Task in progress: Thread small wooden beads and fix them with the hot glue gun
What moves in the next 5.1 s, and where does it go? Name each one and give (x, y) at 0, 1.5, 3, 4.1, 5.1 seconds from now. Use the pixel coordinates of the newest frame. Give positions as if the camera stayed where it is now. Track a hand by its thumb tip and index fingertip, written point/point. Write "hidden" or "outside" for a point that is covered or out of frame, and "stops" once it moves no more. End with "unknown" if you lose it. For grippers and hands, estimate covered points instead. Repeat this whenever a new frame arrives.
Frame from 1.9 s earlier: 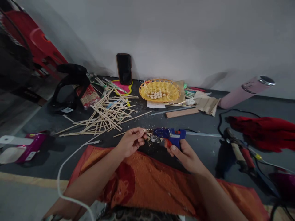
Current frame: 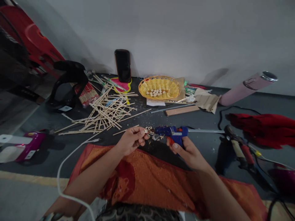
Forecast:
blue hot glue gun: (175, 133) (184, 125) (191, 113) stops
glued cluster of wooden beads: (146, 131) (145, 130) (150, 137) (151, 139) (150, 140)
left hand: (145, 131)/(146, 132) (144, 130)/(146, 132) (150, 137)/(150, 139) (152, 139)/(151, 141) (149, 140)/(150, 142)
right hand: (173, 144)/(170, 143) (184, 133)/(180, 131) (159, 140)/(157, 139) (158, 141)/(156, 141) (157, 130)/(156, 131)

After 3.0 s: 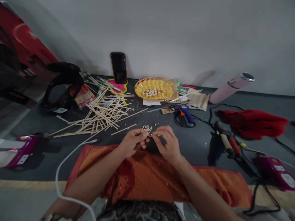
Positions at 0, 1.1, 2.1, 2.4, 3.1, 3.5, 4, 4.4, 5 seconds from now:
glued cluster of wooden beads: (148, 134) (149, 136) (147, 137) (150, 141) (151, 143) (151, 143) (152, 150) (151, 154) (150, 148)
small wooden bead: hidden hidden hidden (155, 137) (152, 143) hidden hidden hidden hidden
small wooden bead: hidden hidden hidden hidden hidden hidden hidden (151, 126) (151, 147)
left hand: (147, 133)/(148, 136) (149, 136)/(149, 138) (147, 137)/(148, 139) (149, 141)/(150, 141) (151, 143)/(150, 143) (151, 143)/(150, 144) (152, 150)/(151, 151) (151, 154)/(151, 154) (150, 149)/(151, 148)
right hand: (156, 136)/(154, 135) (155, 138)/(153, 137) (153, 128)/(153, 129) (160, 135)/(159, 136) (156, 143)/(154, 143) (155, 144)/(154, 145) (161, 133)/(159, 132) (153, 125)/(154, 126) (155, 146)/(152, 147)

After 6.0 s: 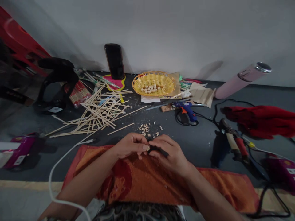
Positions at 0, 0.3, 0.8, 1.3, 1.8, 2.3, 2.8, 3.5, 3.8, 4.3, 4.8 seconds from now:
glued cluster of wooden beads: (148, 148) (150, 149) (151, 147) (150, 146) (151, 150) (151, 147) (151, 151) (151, 147) (151, 148) (152, 149) (151, 153)
left hand: (148, 148)/(148, 148) (149, 149)/(148, 150) (150, 147)/(148, 148) (150, 146)/(148, 149) (151, 150)/(148, 152) (151, 148)/(151, 148) (151, 151)/(149, 152) (151, 149)/(149, 149) (151, 149)/(149, 149) (150, 148)/(149, 151) (151, 152)/(148, 155)
right hand: (152, 152)/(149, 145) (151, 151)/(148, 144) (153, 147)/(149, 143) (152, 151)/(150, 140) (152, 152)/(147, 147) (153, 149)/(149, 143) (151, 153)/(147, 147) (153, 149)/(150, 144) (152, 149)/(149, 145) (150, 153)/(149, 148) (149, 159)/(149, 153)

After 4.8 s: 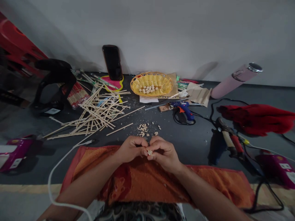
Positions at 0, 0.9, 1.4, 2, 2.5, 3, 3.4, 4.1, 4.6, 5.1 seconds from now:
glued cluster of wooden beads: (150, 152) (150, 143) (150, 148) (150, 146) (150, 149) (150, 147) (150, 148) (150, 144) stops
left hand: (150, 151)/(147, 154) (149, 143)/(149, 146) (149, 146)/(148, 148) (149, 145)/(150, 147) (150, 150)/(149, 147) (149, 147)/(150, 148) (150, 148)/(150, 148) (149, 144)/(150, 147) (150, 148)/(148, 149) (148, 144)/(151, 150)
right hand: (148, 158)/(148, 151) (151, 149)/(150, 138) (152, 150)/(150, 146) (151, 150)/(150, 143) (151, 151)/(147, 145) (151, 151)/(148, 143) (151, 150)/(148, 144) (154, 147)/(151, 143) stops

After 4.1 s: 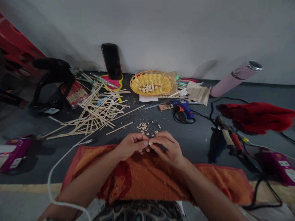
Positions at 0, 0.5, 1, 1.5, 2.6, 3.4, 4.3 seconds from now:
glued cluster of wooden beads: (150, 143) (149, 145) (149, 143) (150, 146) (151, 150) (152, 148) (150, 146)
left hand: (149, 143)/(150, 145) (150, 146)/(148, 148) (148, 142)/(151, 149) (150, 147)/(149, 148) (150, 150)/(148, 151) (150, 149)/(150, 150) (150, 146)/(150, 150)
right hand: (154, 146)/(151, 141) (153, 147)/(148, 141) (153, 148)/(149, 140) (152, 149)/(149, 143) (149, 156)/(148, 146) (149, 153)/(149, 146) (152, 149)/(149, 144)

